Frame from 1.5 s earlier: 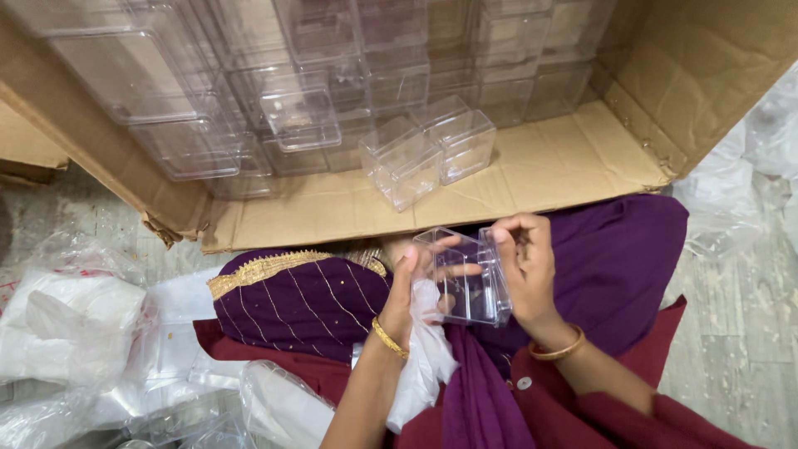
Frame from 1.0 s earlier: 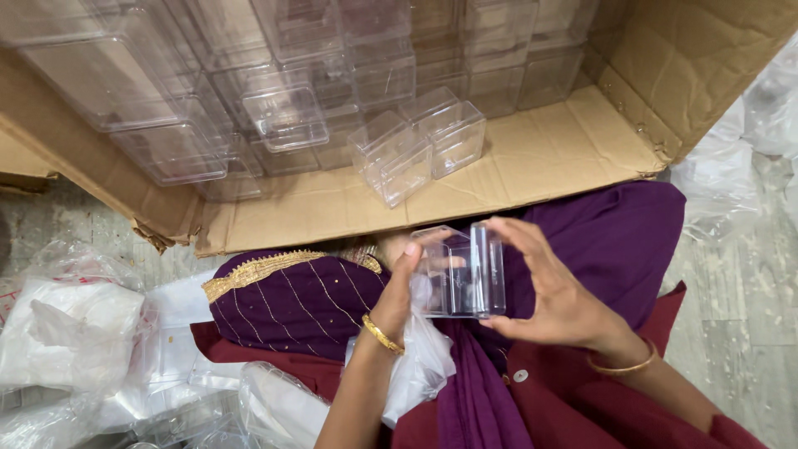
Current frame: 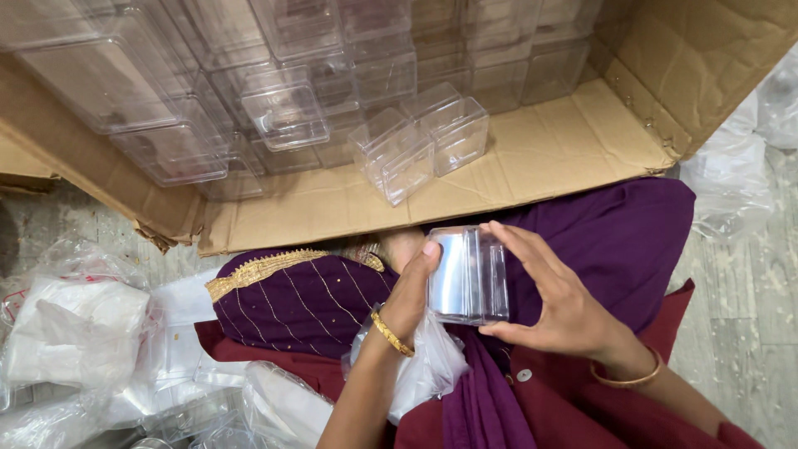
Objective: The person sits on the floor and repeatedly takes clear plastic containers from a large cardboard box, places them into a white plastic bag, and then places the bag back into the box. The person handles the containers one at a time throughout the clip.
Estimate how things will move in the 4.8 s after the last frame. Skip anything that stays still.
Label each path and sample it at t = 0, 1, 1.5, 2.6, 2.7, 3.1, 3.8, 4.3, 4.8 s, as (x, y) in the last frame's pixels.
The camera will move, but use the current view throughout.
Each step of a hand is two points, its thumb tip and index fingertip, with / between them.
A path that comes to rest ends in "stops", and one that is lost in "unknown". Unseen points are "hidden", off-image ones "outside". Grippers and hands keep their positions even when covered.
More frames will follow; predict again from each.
bunch of white plastic bags: (424, 367) (429, 367) (432, 311) (426, 329) (434, 327) (422, 302) (464, 306) (463, 297) (465, 293)
clear plastic container: (468, 274) (468, 279) (486, 237) (480, 237) (477, 236) (466, 221) (755, 237) hidden hidden
white plastic bag: hidden hidden hidden (470, 251) (467, 248) (458, 238) (752, 234) hidden hidden
left hand: (432, 244)/(465, 234) (442, 249)/(467, 232) (425, 228)/(435, 219) (436, 240)/(428, 235) (435, 238)/(427, 224) (430, 214)/(433, 205) (489, 228)/(493, 208) (479, 220)/(486, 208) (471, 212)/(475, 206)
right hand: (486, 332)/(497, 224) (486, 341)/(496, 228) (474, 239)/(510, 183) (507, 216)/(497, 210) (505, 210)/(495, 198) (502, 196)/(494, 192) outside/(794, 248) (760, 118)/(785, 99) (496, 230)/(490, 218)

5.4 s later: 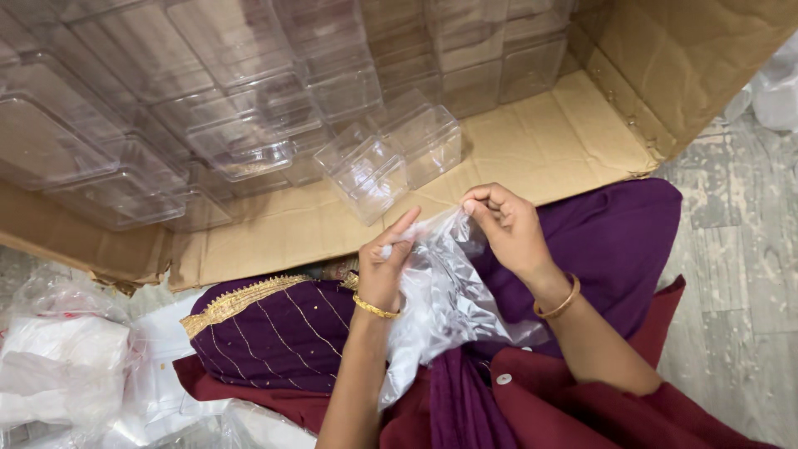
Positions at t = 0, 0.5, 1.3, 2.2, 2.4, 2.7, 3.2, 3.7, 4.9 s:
bunch of white plastic bags: (418, 318) (383, 335) (400, 336) (440, 295) (438, 300) (438, 293) (416, 337) (413, 279) (431, 284)
clear plastic container: (364, 170) (364, 170) (430, 244) hidden hidden hidden hidden hidden hidden
clear plastic container: (424, 137) (424, 137) (424, 137) (424, 137) (424, 137) (424, 137) (424, 137) (432, 144) (719, 186)
white plastic bag: (459, 277) (444, 249) (451, 255) hidden hidden hidden hidden hidden hidden
white plastic bag: hidden hidden hidden hidden hidden hidden (466, 286) (463, 194) (715, 192)
left hand: (417, 243)/(419, 218) (370, 228)/(366, 232) (383, 219)/(389, 215) (465, 218)/(471, 213) (466, 213)/(467, 209) (461, 223)/(462, 206) (437, 223)/(449, 235) (401, 154)/(399, 137) (453, 217)/(462, 202)
right hand: (471, 203)/(466, 199) (459, 174)/(449, 178) (457, 213)/(449, 209) (692, 144)/(733, 115) (490, 224)/(491, 191) (484, 222)/(483, 213) (486, 199)/(479, 214) (470, 115)/(458, 98) (780, 179)/outside

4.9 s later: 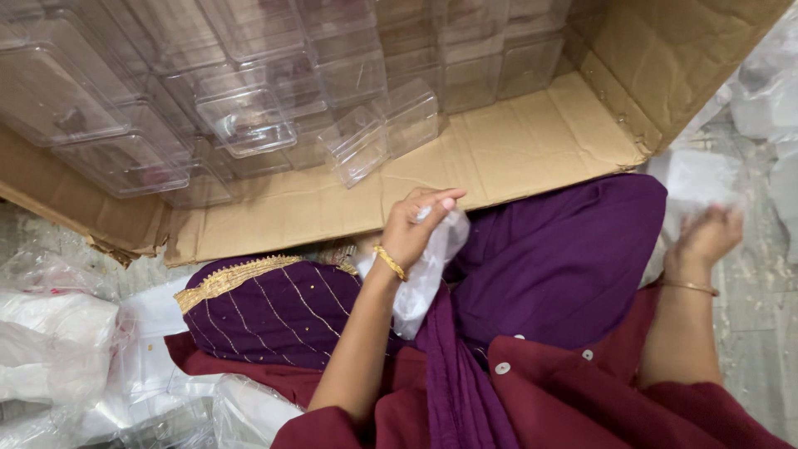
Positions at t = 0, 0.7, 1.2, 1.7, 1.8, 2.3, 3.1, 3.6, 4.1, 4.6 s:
bunch of white plastic bags: (426, 268) (430, 268) (365, 258) (379, 284) (379, 283) (367, 245) (443, 247) (436, 249) (408, 267) (402, 291)
clear plastic container: (355, 147) (355, 147) (364, 155) (413, 220) (414, 216) (441, 312) (728, 130) stops
clear plastic container: (409, 117) (409, 117) (409, 117) (409, 117) (409, 117) (409, 117) (409, 117) (409, 117) (409, 117) (438, 228)
white plastic bag: hidden hidden (384, 194) (412, 223) (416, 222) (441, 297) (726, 139) stops
white plastic bag: hidden hidden hidden hidden hidden hidden hidden hidden (453, 202) (438, 241)
left hand: (450, 203)/(459, 190) (452, 214)/(446, 218) (337, 151)/(327, 145) (364, 195)/(375, 189) (374, 203)/(380, 199) (434, 202)/(440, 178) (453, 201)/(461, 185) (448, 207)/(444, 204) (399, 158)/(390, 165) (400, 201)/(406, 200)
right hand: (750, 179)/(781, 169) (473, 194)/(466, 191) (409, 115)/(397, 106) (441, 174)/(436, 172) (446, 195)/(445, 187) (471, 243)/(450, 254) (506, 206)/(508, 191) (484, 204)/(481, 198) (489, 126)/(482, 132) (470, 195)/(465, 190)

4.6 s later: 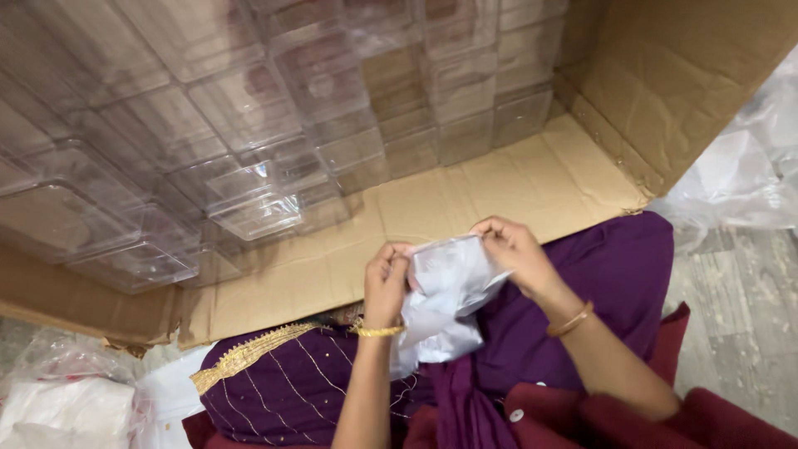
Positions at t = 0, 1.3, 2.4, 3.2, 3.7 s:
bunch of white plastic bags: (418, 343) (377, 303) (310, 304) (300, 313) (267, 318)
clear plastic container: hidden (378, 218) (314, 227) stops
clear plastic container: hidden hidden (377, 160) (383, 199) (374, 196)
clear plastic container: hidden hidden (228, 202) (239, 217) (242, 257)
left hand: (407, 250)/(412, 248) (365, 237)/(357, 196) (255, 225)/(216, 179) (258, 239)/(217, 207) (256, 269)/(202, 233)
right hand: (477, 237)/(471, 233) (757, 158)/(749, 169) (386, 191)/(410, 119) (406, 229)/(398, 176) (490, 67)/(532, 2)

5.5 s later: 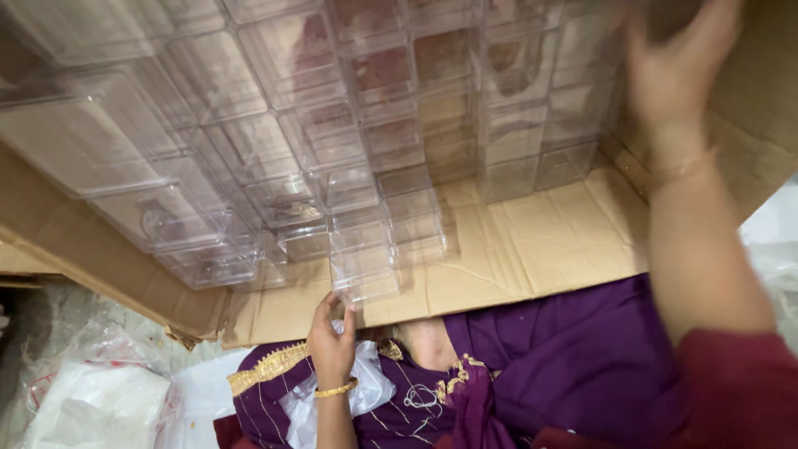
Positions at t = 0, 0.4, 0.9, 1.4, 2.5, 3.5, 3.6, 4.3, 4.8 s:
bunch of white plastic bags: (343, 390) (340, 387) (344, 387) (344, 383) outside outside outside (422, 445) outside
clear plastic container: (667, 25) (455, 179) (459, 184) stops
clear plastic container: hidden hidden (521, 146) (535, 146) (504, 368) (510, 386) (510, 388) (442, 340) (459, 368)
left hand: (352, 305)/(334, 292) (355, 300)/(332, 280) (358, 300)/(334, 282) (340, 297)/(318, 277) (466, 355)/(474, 316) (493, 389)/(484, 323) (495, 392)/(484, 325) (443, 363)/(401, 286) (463, 378)/(456, 320)
right hand: (620, 39)/outside (443, 190)/(429, 170) (516, 162)/(517, 111) (529, 172)/(530, 123) (510, 384)/(536, 284) outside/(526, 324) outside/(525, 328) (453, 378)/(448, 285) (483, 394)/(459, 305)

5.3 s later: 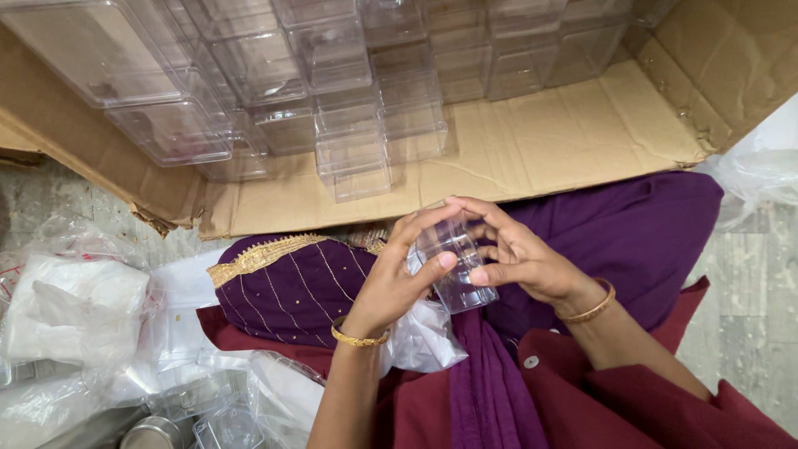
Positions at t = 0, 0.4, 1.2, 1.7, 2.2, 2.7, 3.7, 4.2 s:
bunch of white plastic bags: (424, 334) (431, 336) (434, 290) (438, 289) (416, 302) (394, 322) (424, 301) hidden
clear plastic container: (454, 258) (457, 259) (420, 155) (420, 155) (420, 155) (420, 155) (493, 251) (493, 340)
white plastic bag: hidden hidden hidden hidden hidden (455, 281) (500, 275) (484, 330)
left hand: (456, 260)/(453, 211) (454, 243)/(453, 204) (427, 223)/(433, 206) (433, 231)/(435, 217) (380, 225)/(385, 243) (401, 238)/(387, 246) (444, 209)/(448, 207) (501, 207)/(503, 199)
right hand: (475, 280)/(455, 204) (467, 266)/(454, 202) (465, 234)/(456, 218) (476, 218)/(466, 208) (526, 205)/(519, 240) (545, 216)/(533, 242) (515, 208)/(507, 206) (506, 263)/(479, 260)

